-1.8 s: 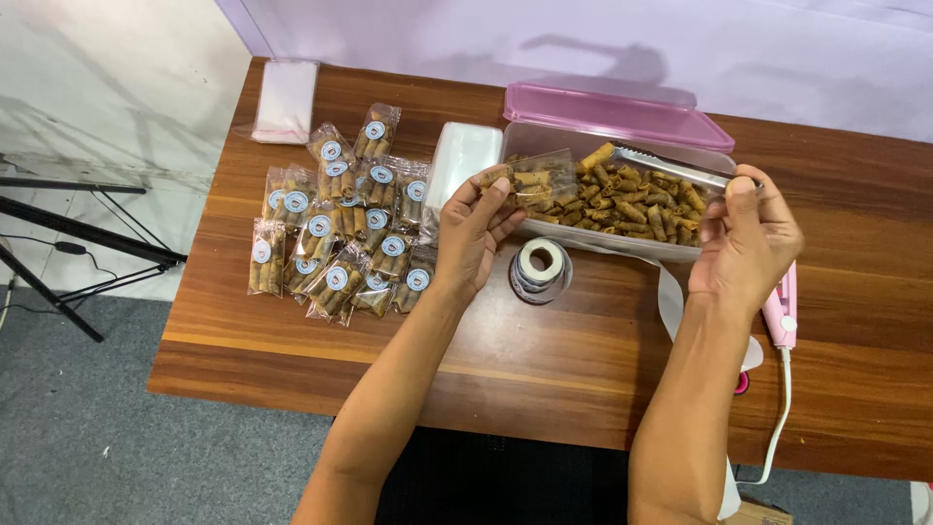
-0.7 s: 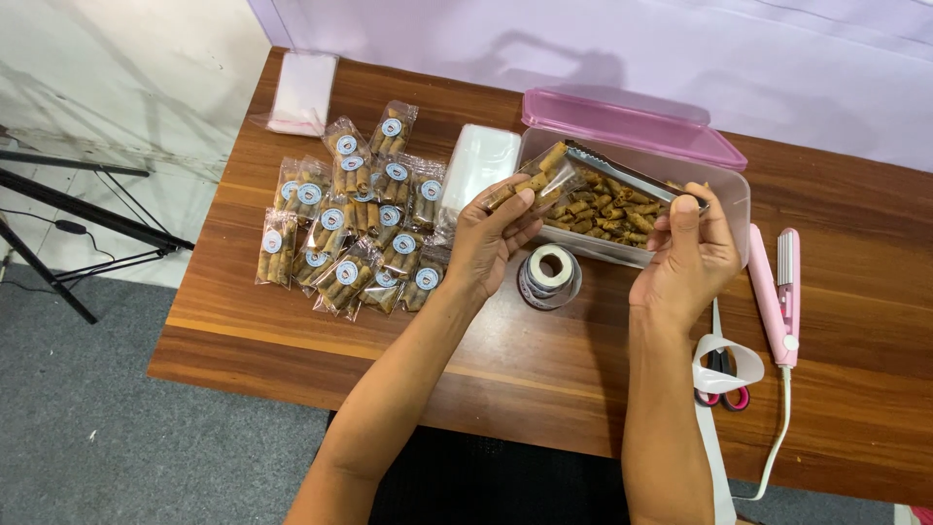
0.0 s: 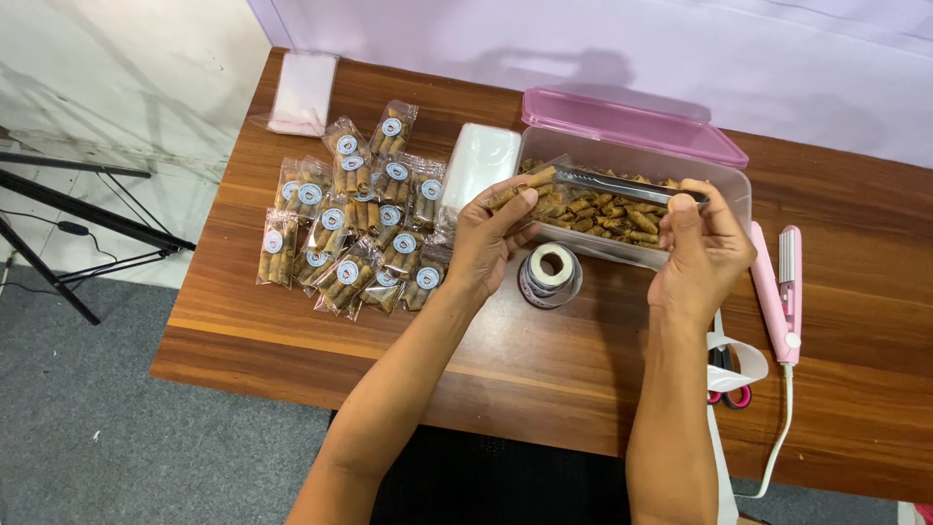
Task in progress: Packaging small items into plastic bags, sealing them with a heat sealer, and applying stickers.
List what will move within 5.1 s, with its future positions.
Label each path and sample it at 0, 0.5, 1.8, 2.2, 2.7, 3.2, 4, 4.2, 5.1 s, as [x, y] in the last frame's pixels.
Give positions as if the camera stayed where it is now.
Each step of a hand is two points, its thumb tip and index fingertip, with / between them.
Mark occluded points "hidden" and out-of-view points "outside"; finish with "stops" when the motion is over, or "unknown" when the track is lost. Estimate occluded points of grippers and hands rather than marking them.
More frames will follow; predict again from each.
clear plastic snack bag: [532, 194] [547, 205] [551, 192] [552, 186] [552, 191] [557, 193] [559, 203] [556, 208] [565, 215]
metal tongs: [622, 184] [625, 197] [648, 195] [629, 209] [626, 214] [626, 214] hidden hidden hidden
small fried snack roll: [538, 176] [544, 194] hidden hidden hidden hidden hidden hidden hidden
pink heat sealer: [778, 293] [778, 293] [778, 293] [778, 293] [778, 293] [782, 283] [641, 268] [629, 262] [625, 245]
left hand: [533, 196]/[529, 183] [551, 210]/[552, 192] [537, 200]/[533, 187] [536, 197]/[536, 178] [548, 213]/[540, 177] [548, 213]/[542, 176] [560, 213]/[555, 196] [563, 217]/[557, 198] [572, 224]/[566, 200]
right hand: [676, 195]/[689, 183] [685, 194]/[686, 187] [648, 199]/[670, 181] [616, 231]/[640, 215] [851, 304]/[854, 295] [762, 303]/[792, 303] [646, 314]/[660, 277] [633, 307]/[648, 270] [632, 286]/[637, 257]

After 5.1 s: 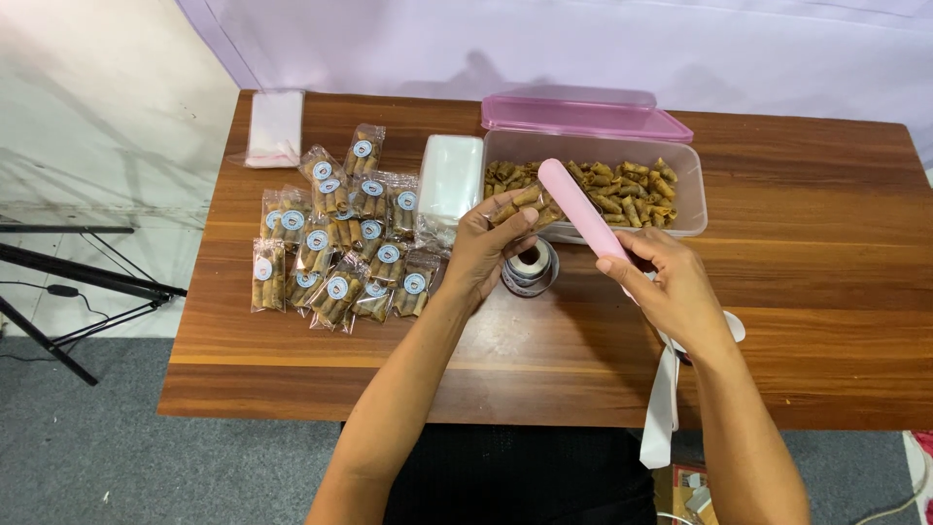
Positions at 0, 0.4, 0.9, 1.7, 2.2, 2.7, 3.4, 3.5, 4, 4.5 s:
clear plastic snack bag: [531, 204] [544, 200] [546, 196] [543, 194] [546, 194] [547, 194] [554, 192] [554, 192] [553, 198] [561, 203]
pink heat sealer: [589, 223] [600, 217] [602, 215] [600, 219] [602, 216] [603, 219] [651, 219] [693, 216] [747, 245] [744, 239]
left hand: [537, 211]/[530, 191] [529, 211]/[526, 188] [531, 210]/[525, 187] [528, 210]/[522, 188] [533, 212]/[527, 189] [527, 208]/[524, 186] [528, 214]/[525, 190] [530, 216]/[526, 192] [537, 219]/[530, 196] [550, 233]/[545, 190]
right hand: [599, 259]/[600, 232] [612, 256]/[615, 232] [615, 255]/[615, 231] [613, 260]/[618, 231] [617, 256]/[620, 231] [615, 256]/[611, 235] [659, 256]/[653, 232] [694, 254]/[693, 231] [736, 263]/[766, 269] [740, 238]/[776, 216]

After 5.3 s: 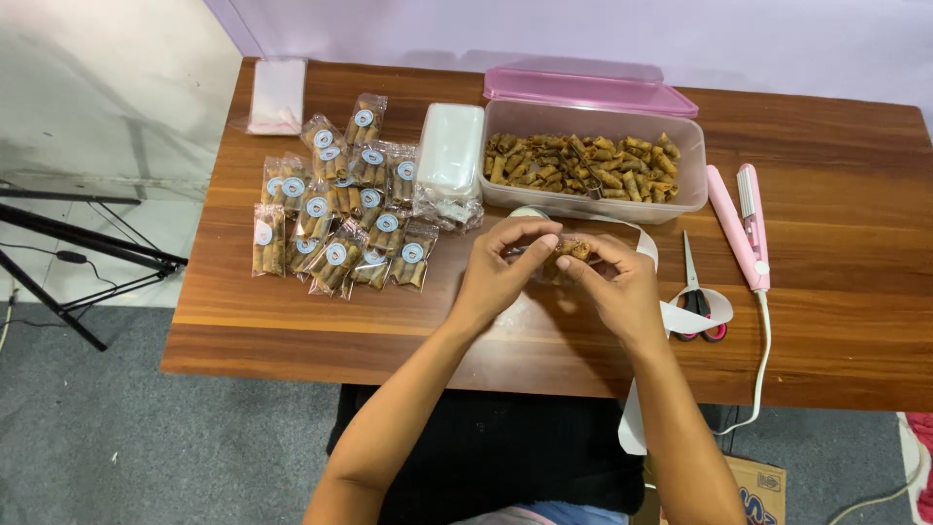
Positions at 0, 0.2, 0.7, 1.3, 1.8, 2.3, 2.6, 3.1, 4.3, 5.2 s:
clear plastic snack bag: [566, 257] [556, 267] [560, 277] [565, 267] [555, 253] [552, 235] [558, 235] [554, 238] [563, 242] [569, 239]
pink heat sealer: [744, 227] [744, 227] [744, 227] [744, 227] [745, 221] [752, 212] [673, 244] [614, 253] [618, 248] [694, 233]
left hand: [555, 239]/[558, 225] [551, 247]/[551, 236] [551, 257]/[554, 246] [574, 295]/[565, 248] [558, 273]/[555, 247] [549, 253]/[544, 228] [547, 253]/[545, 229] [551, 254]/[548, 228] stops
right hand: [558, 258]/[563, 236] [557, 268]/[567, 234] [576, 255]/[574, 252] [589, 253]/[585, 247] [736, 221]/[761, 207] [737, 230]/[755, 226] [681, 278]/[676, 249] [622, 288]/[625, 257] [631, 282]/[634, 256] [697, 266]/[690, 244]

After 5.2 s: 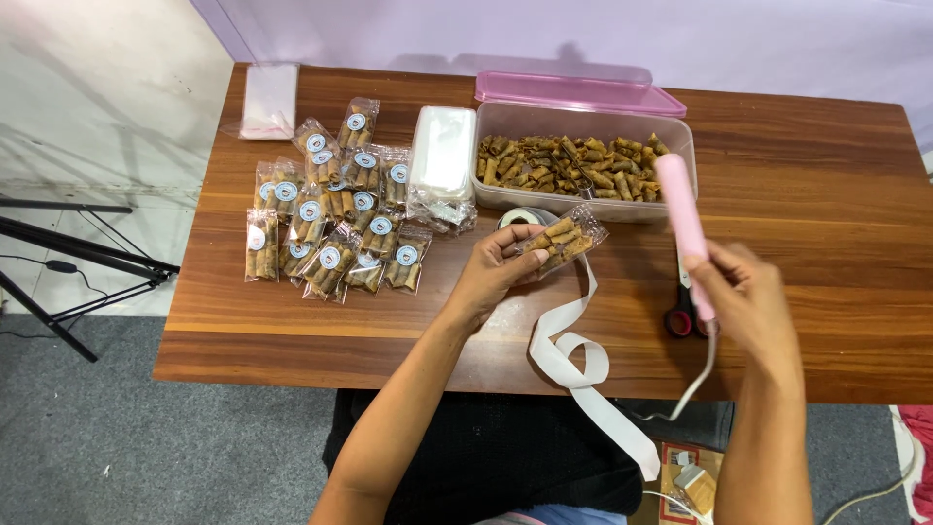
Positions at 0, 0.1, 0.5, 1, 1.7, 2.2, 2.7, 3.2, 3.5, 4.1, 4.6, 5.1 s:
clear plastic snack bag: [564, 241] [565, 239] [570, 240] [575, 240] [574, 244] [603, 253] [621, 261] [606, 261] [601, 243] stops
pink heat sealer: [687, 233] [725, 225] [739, 225] stops
sticker roll with trailing backing strip: [520, 220] [520, 220] [520, 220] [520, 220] [520, 220] [520, 241] [520, 236] [521, 233] [521, 226] [516, 220] stops
left hand: [545, 254]/[548, 233] [547, 256]/[548, 235] [549, 255]/[551, 234] [551, 256]/[552, 236] [556, 260]/[546, 238] [533, 254]/[536, 235] [577, 254]/[591, 246] [576, 245]/[575, 249] [574, 248]/[581, 235] [540, 244]/[553, 220] stops
right hand: [691, 265]/[683, 244] [718, 254]/[731, 239] [726, 240]/[759, 253] [722, 241]/[748, 227] [597, 255]/[608, 231] [609, 250]/[614, 237] [623, 262]/[626, 245] [613, 257]/[630, 233] [573, 284]/[582, 262] [519, 340]/[527, 329] [545, 245]/[551, 232] [549, 246]/[550, 239]

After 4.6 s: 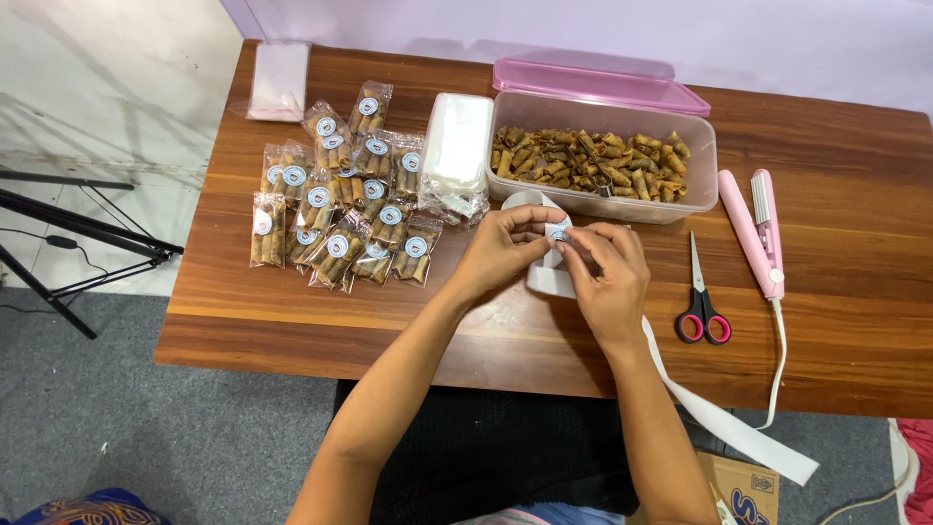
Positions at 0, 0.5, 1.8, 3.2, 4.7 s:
clear plastic snack bag: [625, 246] [625, 246] [625, 246] [626, 258] [564, 242]
round blue sticker: [558, 233] [562, 237] [575, 260] [617, 248] [562, 241]
left hand: [556, 242]/[565, 212] [557, 247]/[567, 215] [550, 234]/[561, 222] [600, 266]/[607, 261] [561, 234]/[563, 214]
right hand: [560, 242]/[567, 230] [564, 243]/[566, 237] [572, 257]/[576, 255] [627, 246]/[641, 234] [568, 234]/[581, 208]

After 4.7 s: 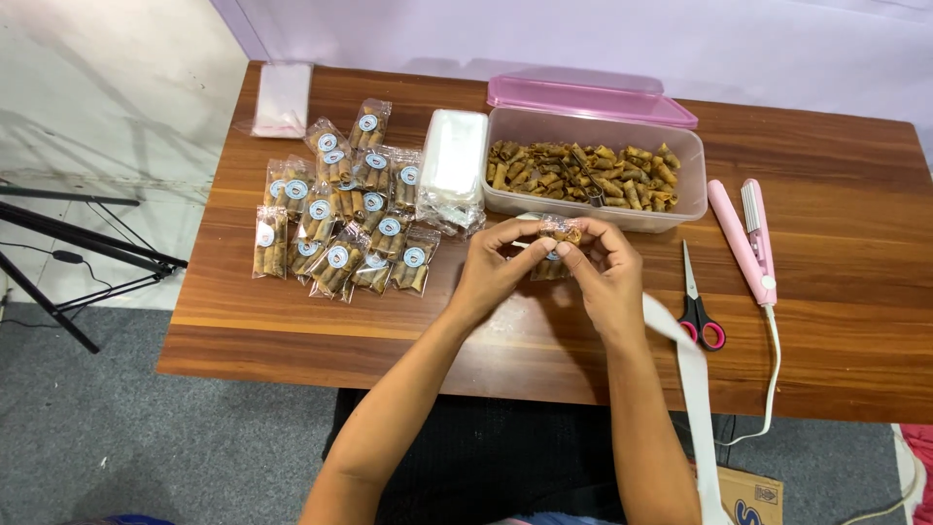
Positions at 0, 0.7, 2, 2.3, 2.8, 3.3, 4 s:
clear plastic snack bag: [553, 249] [556, 250] [377, 231] [360, 187] hidden hidden hidden
round blue sticker: [554, 251] [558, 251] [379, 220] hidden hidden hidden hidden
left hand: [553, 244]/[555, 225] [553, 247]/[555, 229] [377, 239]/[352, 206] [378, 181]/[365, 158] [429, 223]/[433, 196] [445, 200]/[447, 190] [439, 203]/[448, 191]
right hand: [560, 244]/[572, 219] [568, 239]/[578, 225] [405, 282]/[407, 247] [385, 253]/[388, 215] [450, 234]/[455, 224] [452, 214]/[450, 201] [449, 192]/[454, 199]

